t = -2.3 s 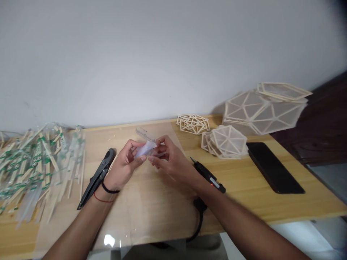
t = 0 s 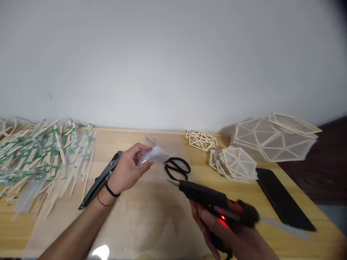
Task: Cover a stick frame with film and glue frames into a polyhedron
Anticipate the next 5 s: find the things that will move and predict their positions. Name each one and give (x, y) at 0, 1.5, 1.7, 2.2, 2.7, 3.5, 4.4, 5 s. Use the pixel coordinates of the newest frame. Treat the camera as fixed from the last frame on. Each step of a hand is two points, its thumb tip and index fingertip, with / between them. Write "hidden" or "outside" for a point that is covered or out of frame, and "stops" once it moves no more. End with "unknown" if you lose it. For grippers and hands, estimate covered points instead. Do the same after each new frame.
small translucent white film piece: (153, 155) (162, 162) (162, 164) (151, 154) (152, 152) (151, 152) (146, 146) (153, 151)
black hot glue gun with orange trigger: (217, 206) (197, 165) (196, 165) (197, 169) (188, 170) (188, 169) (195, 158) (162, 171)
left hand: (156, 161)/(152, 152) (164, 175)/(166, 167) (165, 174)/(167, 166) (157, 163)/(156, 154) (155, 161)/(154, 152) (156, 161)/(154, 153) (151, 155)/(146, 146) (155, 160)/(151, 151)
right hand: (197, 205)/(193, 212) (171, 169)/(175, 168) (170, 168)/(173, 167) (176, 171)/(180, 173) (171, 174)/(171, 176) (171, 171)/(172, 172) (179, 160)/(178, 162) (162, 180)/(162, 173)

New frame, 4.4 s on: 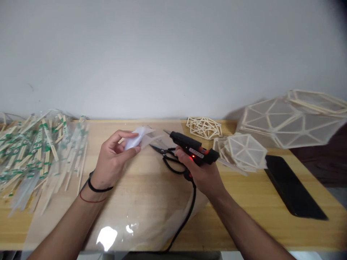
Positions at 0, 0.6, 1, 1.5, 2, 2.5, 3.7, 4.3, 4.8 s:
small translucent white film piece: (137, 138) (145, 144) (158, 159) (162, 163) (161, 165) (162, 167) (156, 165) (154, 159) (151, 150)
black hot glue gun with orange trigger: (193, 149) (157, 165) (154, 170) stops
left hand: (142, 148)/(137, 138) (148, 154)/(142, 144) (159, 170)/(160, 158) (163, 176)/(168, 162) (165, 175)/(173, 163) (167, 175)/(174, 158) (163, 171)/(158, 162) (160, 163)/(154, 155) (154, 155)/(151, 145)
right hand: (175, 151)/(175, 154) (158, 173)/(159, 165) (163, 166)/(166, 164) (160, 168)/(166, 166) (162, 170)/(167, 169) (162, 172)/(169, 179) (166, 164)/(162, 157) (175, 154)/(173, 159) (172, 155)/(172, 159)

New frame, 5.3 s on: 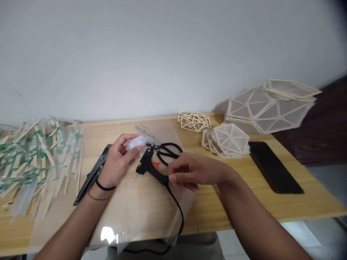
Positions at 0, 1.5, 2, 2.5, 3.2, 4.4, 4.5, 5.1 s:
small translucent white film piece: (137, 142) (151, 144) (153, 145) (159, 137) (159, 141) (164, 144) (164, 144) (166, 141)
left hand: (142, 146)/(138, 140) (147, 154)/(146, 146) (149, 153)/(147, 147) (144, 146)/(143, 141) (149, 153)/(146, 148) (153, 156)/(150, 156) (152, 156)/(151, 159) (149, 154)/(149, 162)
right hand: (166, 179)/(179, 186) (159, 146)/(160, 139) (158, 145)/(160, 141) (164, 137)/(164, 134) (158, 147)/(157, 144) (161, 151)/(165, 157) (162, 150)/(166, 157) (160, 148)/(158, 154)

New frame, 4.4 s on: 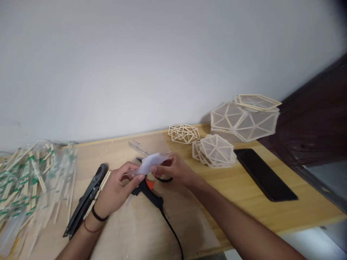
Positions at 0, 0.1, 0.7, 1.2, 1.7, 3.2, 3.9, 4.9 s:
small translucent white film piece: (151, 162) (151, 162) (153, 159) (152, 159) (167, 138) stops
black hot glue gun with orange trigger: (144, 187) (144, 187) (144, 187) (144, 187) (144, 187) (142, 182) (144, 176) (119, 158)
black scissors: (160, 173) (160, 173) (160, 173) (160, 173) (160, 173) (157, 156) (169, 145) (161, 156)
left hand: (143, 174)/(142, 174) (143, 174)/(142, 176) (140, 172)/(141, 180) (142, 174)/(142, 180) (140, 173)/(141, 177) (139, 190)/(131, 185) (140, 180)/(131, 177) (118, 155)/(118, 155)
right hand: (149, 170)/(155, 175) (150, 168)/(156, 174) (149, 166)/(149, 172) (148, 167)/(148, 167) (167, 144)/(167, 136) (161, 162)/(161, 155) (160, 145)/(165, 139) (158, 159)/(157, 150)

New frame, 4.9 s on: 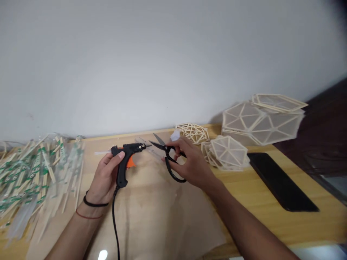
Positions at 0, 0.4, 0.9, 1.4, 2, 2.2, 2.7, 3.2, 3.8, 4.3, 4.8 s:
black scissors: (170, 155) (166, 160) (165, 161) (165, 161) (166, 165) (167, 166) (165, 161) (164, 162) (164, 163) (177, 163) (182, 150)
left hand: (126, 151)/(125, 151) (125, 151)/(125, 152) (123, 149)/(124, 153) (124, 150)/(122, 157) (125, 151)/(123, 156) (124, 151)/(121, 157) (124, 150)/(121, 156) (123, 151)/(121, 155) (123, 151)/(121, 154) (121, 149)/(118, 151) (121, 150)/(119, 150)
right hand: (165, 157)/(166, 148) (165, 162)/(161, 155) (166, 161)/(159, 155) (166, 162)/(158, 156) (159, 167)/(159, 164) (158, 167)/(159, 162) (164, 163)/(159, 157) (160, 163)/(159, 156) (161, 164)/(156, 158) (171, 162)/(166, 158) (177, 140)/(173, 144)

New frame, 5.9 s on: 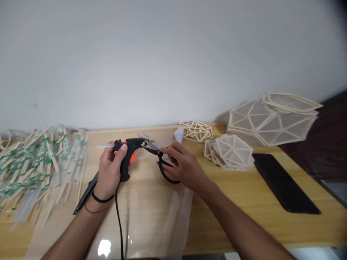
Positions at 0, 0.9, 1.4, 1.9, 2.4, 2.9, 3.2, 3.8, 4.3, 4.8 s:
left hand: (128, 144)/(126, 149) (128, 145)/(126, 150) (128, 144)/(125, 148) (126, 144)/(123, 148) (121, 141)/(119, 147) (122, 143)/(120, 149) (129, 147)/(124, 151) (130, 147)/(125, 153) stops
right hand: (160, 160)/(157, 152) (164, 158)/(159, 151) (164, 158)/(161, 152) (162, 160)/(160, 154) (156, 161)/(158, 153) (155, 164)/(155, 157) (155, 159)/(157, 149) (159, 155)/(158, 146) (159, 159)/(157, 150) (154, 165)/(152, 160)

